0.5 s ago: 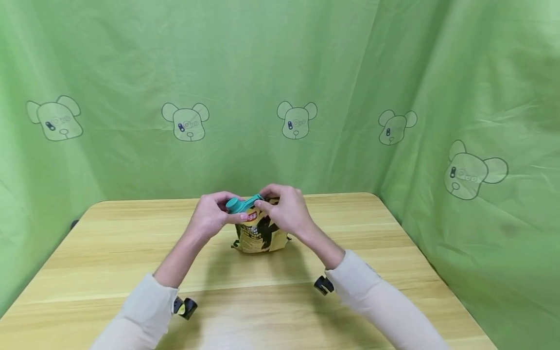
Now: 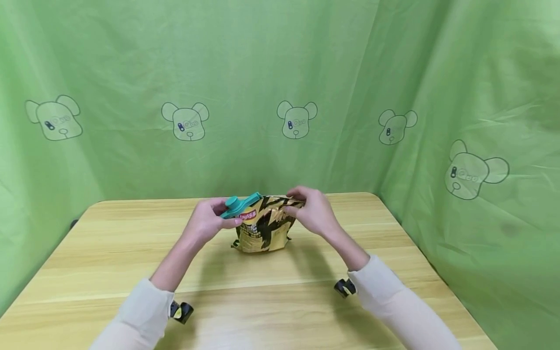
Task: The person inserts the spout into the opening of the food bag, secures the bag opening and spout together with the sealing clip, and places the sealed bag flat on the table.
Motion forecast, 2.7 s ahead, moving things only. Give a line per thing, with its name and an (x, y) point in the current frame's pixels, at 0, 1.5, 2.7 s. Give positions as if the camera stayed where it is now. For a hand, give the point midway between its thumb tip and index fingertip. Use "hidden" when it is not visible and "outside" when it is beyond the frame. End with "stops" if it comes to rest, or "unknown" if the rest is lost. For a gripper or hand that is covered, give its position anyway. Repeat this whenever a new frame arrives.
yellow and black snack bag with teal spout clip: (262, 223) (262, 219) (262, 239)
left hand: (254, 214) (251, 223) (250, 236)
right hand: (298, 201) (302, 219) (300, 235)

